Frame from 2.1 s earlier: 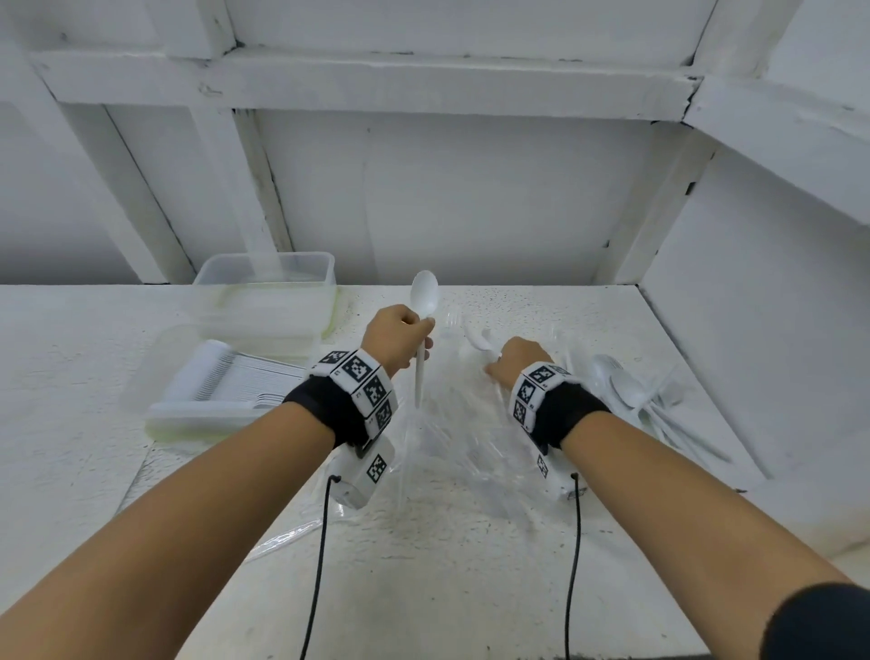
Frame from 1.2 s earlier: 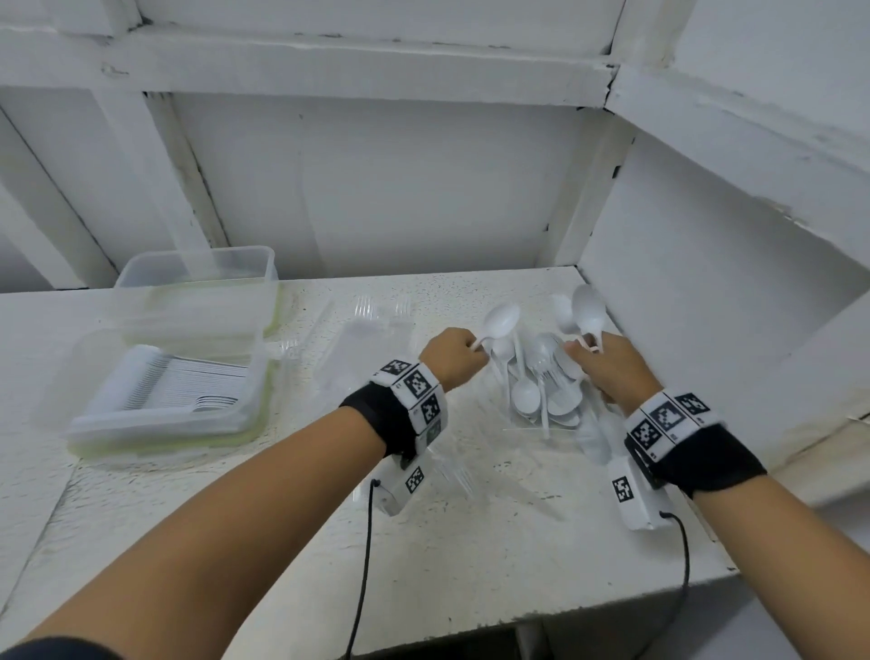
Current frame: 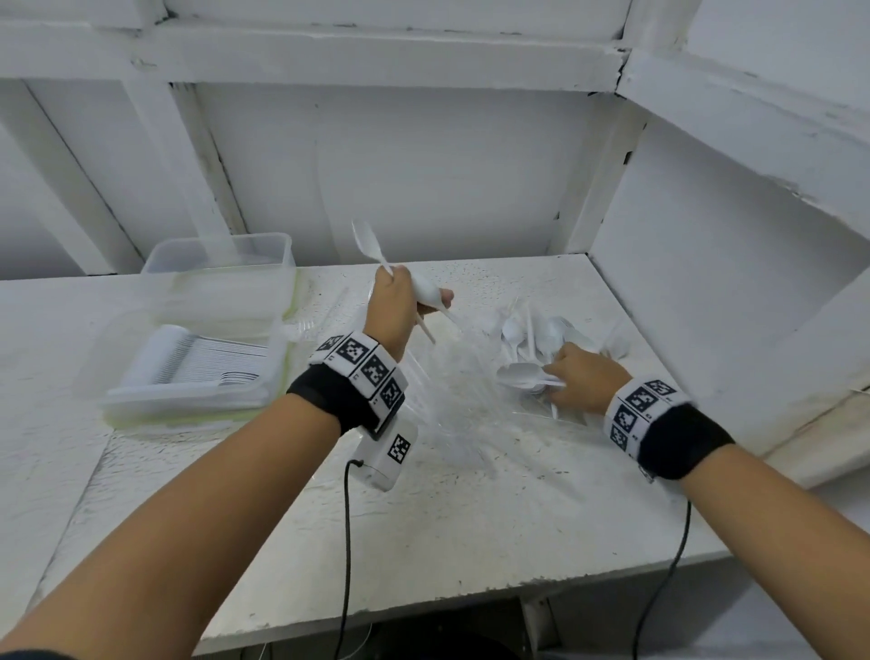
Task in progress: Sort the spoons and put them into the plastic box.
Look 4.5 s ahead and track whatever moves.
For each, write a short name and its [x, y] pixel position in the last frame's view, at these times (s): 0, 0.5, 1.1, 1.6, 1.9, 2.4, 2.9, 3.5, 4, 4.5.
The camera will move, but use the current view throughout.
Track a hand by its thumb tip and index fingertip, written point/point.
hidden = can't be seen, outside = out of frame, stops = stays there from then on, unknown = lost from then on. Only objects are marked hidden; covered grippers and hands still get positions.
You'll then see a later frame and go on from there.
first bunch of white plastic spoons: [391, 274] [428, 288] [475, 302] [532, 384] [469, 294] [311, 288] [293, 327] [311, 331] [294, 324] [286, 324]
left hand: [399, 267]/[411, 269] [447, 292]/[444, 282] [478, 330]/[472, 341] [506, 395]/[496, 396] [461, 310]/[460, 321] [305, 305]/[300, 317] [243, 327]/[282, 347] [278, 336]/[284, 347] [267, 336]/[270, 342] [262, 336]/[272, 341]
right hand: [541, 392]/[553, 395] [524, 377]/[532, 366] [544, 315]/[546, 330] [577, 268]/[570, 265] [552, 229]/[554, 245] [322, 296]/[320, 317] [299, 313]/[303, 319] [317, 304]/[323, 323] [288, 302]/[301, 317] [286, 317]/[294, 293]

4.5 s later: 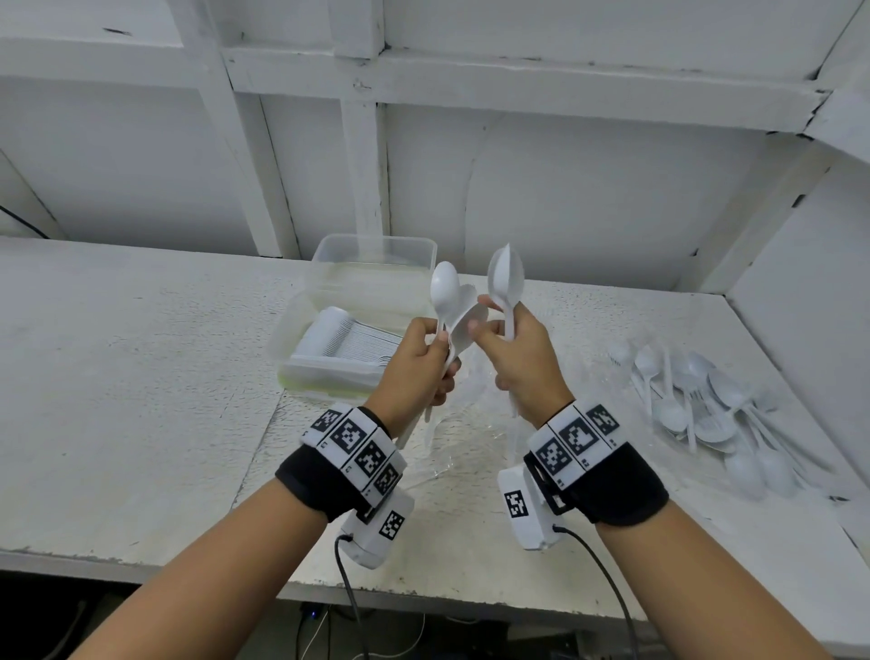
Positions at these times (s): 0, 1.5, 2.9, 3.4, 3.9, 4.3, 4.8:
first bunch of white plastic spoons: [468, 321] [479, 336] [456, 352] [451, 361] [424, 384] [390, 392] [339, 326]
left hand: [446, 329]/[452, 335] [461, 353]/[479, 372] [457, 350]/[469, 352] [457, 353]/[467, 355] [417, 395]/[414, 398] [398, 405]/[390, 371] [284, 305]/[285, 311]
right hand: [471, 315]/[477, 295] [479, 311]/[478, 300] [465, 335]/[458, 335] [472, 330]/[454, 327] [442, 385]/[435, 355] [400, 402]/[405, 402] [365, 332]/[364, 319]

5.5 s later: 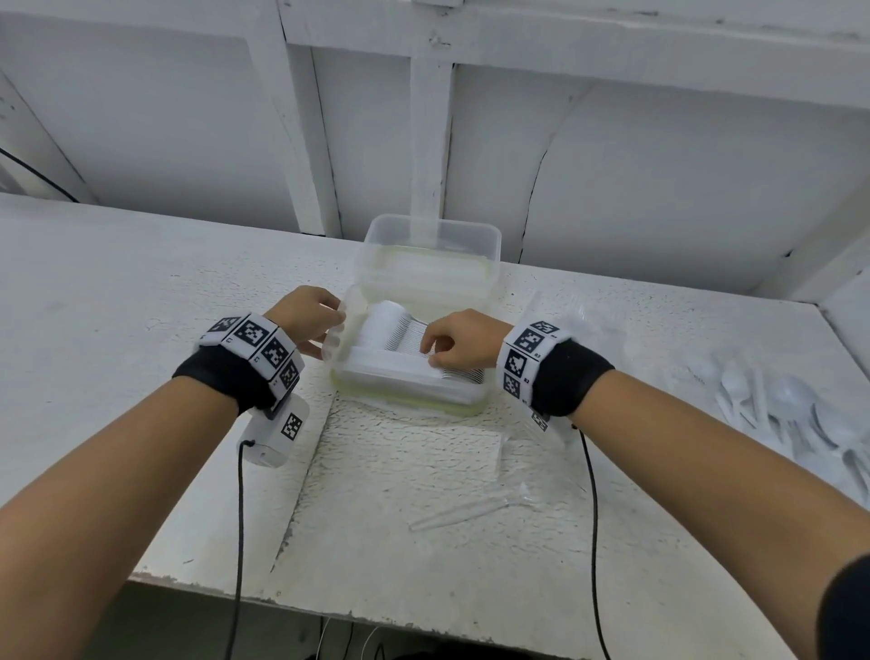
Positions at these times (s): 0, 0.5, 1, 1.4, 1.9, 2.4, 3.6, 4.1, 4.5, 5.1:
second bunch of white plastic spoons: hidden hidden hidden hidden hidden hidden [654, 369] [602, 388] [610, 385] [620, 389]
pile of white plastic spoons: [788, 419] [788, 419] [788, 419] [788, 419] [808, 449] outside stops
left hand: [340, 316]/[346, 315] [338, 293]/[333, 290] [658, 348]/[659, 346] [763, 478]/[762, 456] [688, 461]/[680, 438] [714, 436]/[704, 432] [638, 349]/[636, 347] [616, 364]/[628, 364] [628, 387]/[625, 383] [641, 389]/[638, 395]
right hand: [430, 355]/[426, 352] [445, 322]/[437, 328] [723, 392]/[702, 391] [851, 435]/outside [755, 439]/[768, 440] [797, 409]/[785, 427] [797, 417]/[783, 386] [776, 444]/[808, 385] [793, 427]/[765, 417] [761, 435]/[771, 440]

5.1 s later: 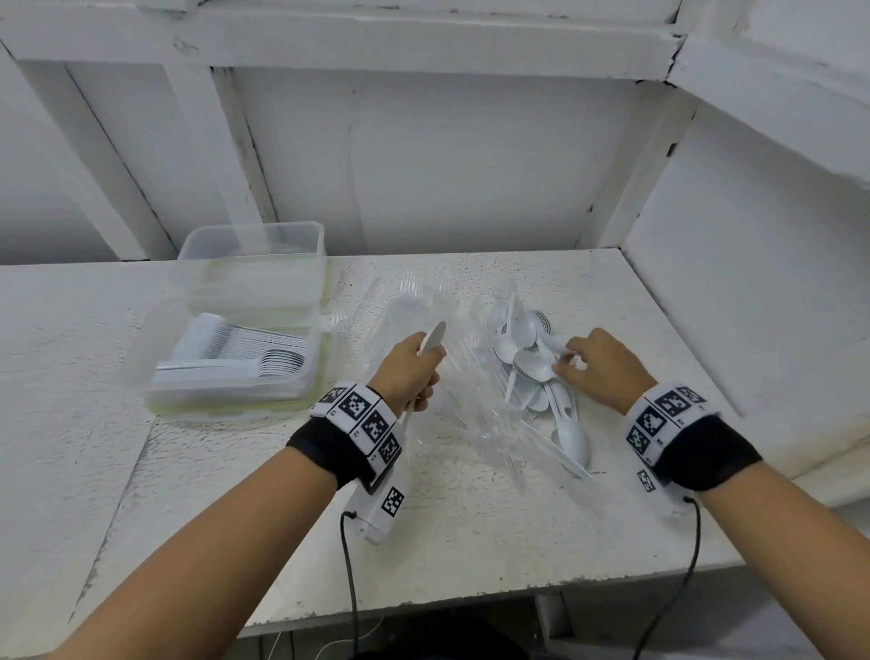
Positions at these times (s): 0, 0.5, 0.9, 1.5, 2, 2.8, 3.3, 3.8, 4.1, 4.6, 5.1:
second bunch of white plastic spoons: [426, 351] [442, 348] [506, 330] [506, 331] [518, 327] [505, 305] [541, 339] [451, 296] [415, 310] [376, 343] [380, 331]
left hand: [442, 347]/[442, 353] [456, 344]/[452, 361] [514, 350]/[511, 361] [510, 356]/[497, 364] [518, 344]/[507, 352] [523, 313]/[496, 306] [513, 336]/[517, 336] [472, 326]/[455, 326] [433, 339]/[431, 336] [375, 310]/[357, 316] [361, 330]/[387, 330]
right hand: [555, 366]/[564, 368] [547, 370]/[571, 381] [586, 351]/[588, 357] [591, 355]/[593, 374] [596, 348]/[596, 358] [589, 355]/[581, 364] [589, 362]/[583, 371] [548, 338]/[538, 350] [482, 326]/[477, 344] [418, 386]/[410, 400] [398, 347]/[390, 359]

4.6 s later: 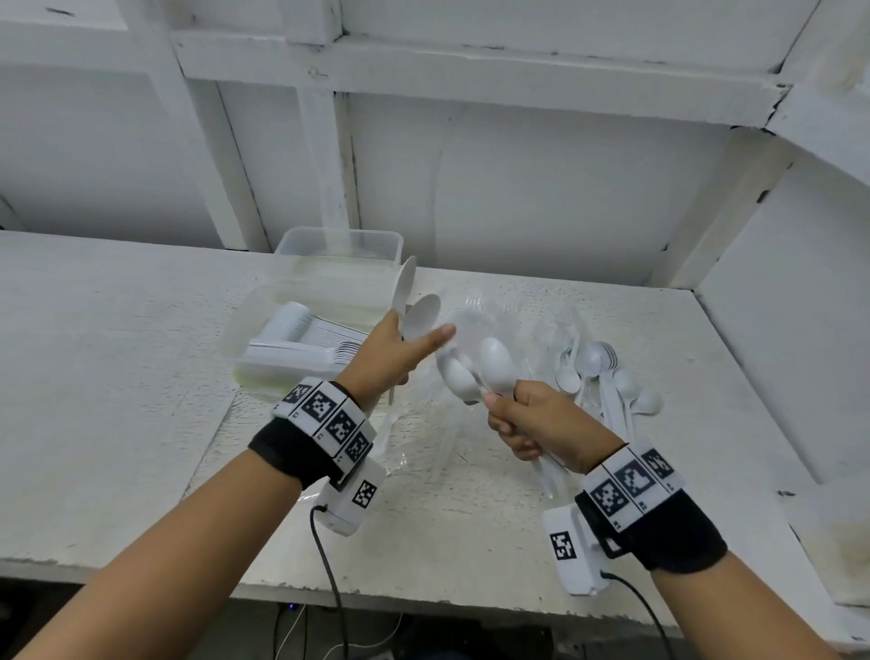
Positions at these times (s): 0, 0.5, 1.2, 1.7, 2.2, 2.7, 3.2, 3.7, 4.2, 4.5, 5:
second bunch of white plastic spoons: [449, 347] [452, 336] [454, 351] [493, 350] [472, 352] [483, 354] [477, 367] [476, 366] [479, 366] [479, 366] [473, 373]
left hand: [453, 316]/[433, 321] [435, 334]/[458, 337] [447, 333]/[479, 342] [416, 329]/[434, 337] [451, 347]/[465, 361] [470, 368]/[480, 373] [476, 381]/[486, 381] [481, 377]/[491, 375] [475, 374]/[482, 378] stops
right hand: [482, 392]/[474, 404] [469, 353]/[461, 363] [461, 367]/[459, 371] [493, 361]/[485, 372] [474, 356]/[464, 356] [476, 358]/[474, 353] [482, 354]/[471, 371] [484, 363]/[483, 381] [491, 361]/[485, 352] [479, 363]/[480, 372] [499, 356]/[503, 349]

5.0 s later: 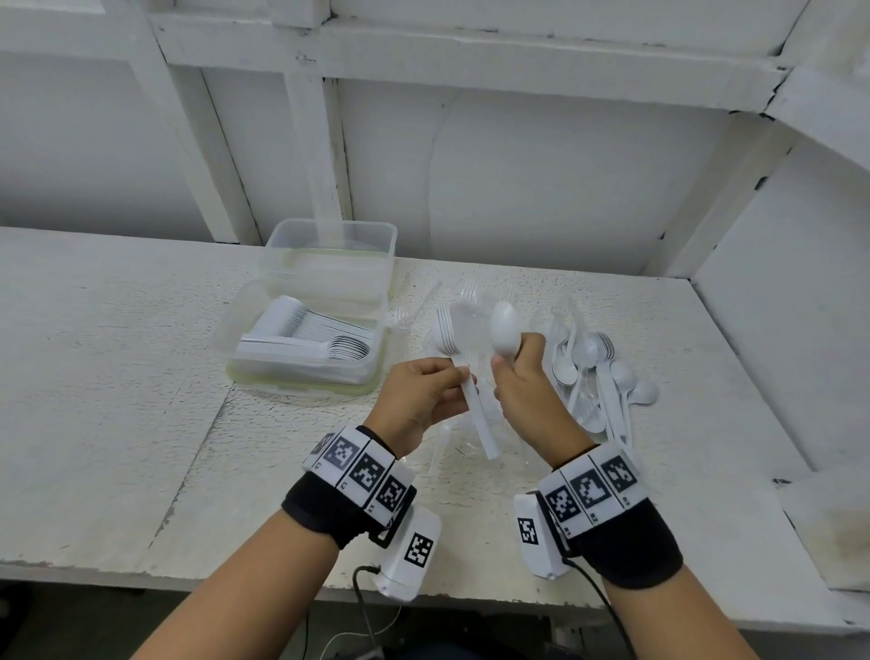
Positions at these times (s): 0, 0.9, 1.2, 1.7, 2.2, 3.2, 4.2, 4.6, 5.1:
second bunch of white plastic spoons: [469, 367] [446, 345] [416, 387] [349, 323] [280, 307] [305, 340] stops
white plastic spoon: hidden hidden hidden hidden hidden hidden [610, 405] [646, 426] [656, 364]
left hand: [467, 369]/[473, 374] [437, 361]/[445, 351] [405, 399]/[408, 354] [285, 279]/[281, 267] [226, 314]/[240, 311] [234, 266]/[239, 260] [577, 392]/[567, 392] [557, 396]/[541, 387] [535, 396]/[520, 388]
right hand: [495, 349]/[500, 342] [482, 344]/[477, 327] [429, 393]/[430, 381] [381, 332]/[373, 315] [309, 317]/[303, 306] [342, 289]/[338, 286] [602, 402]/[613, 396] [628, 369]/[631, 382] [650, 347]/[635, 368]

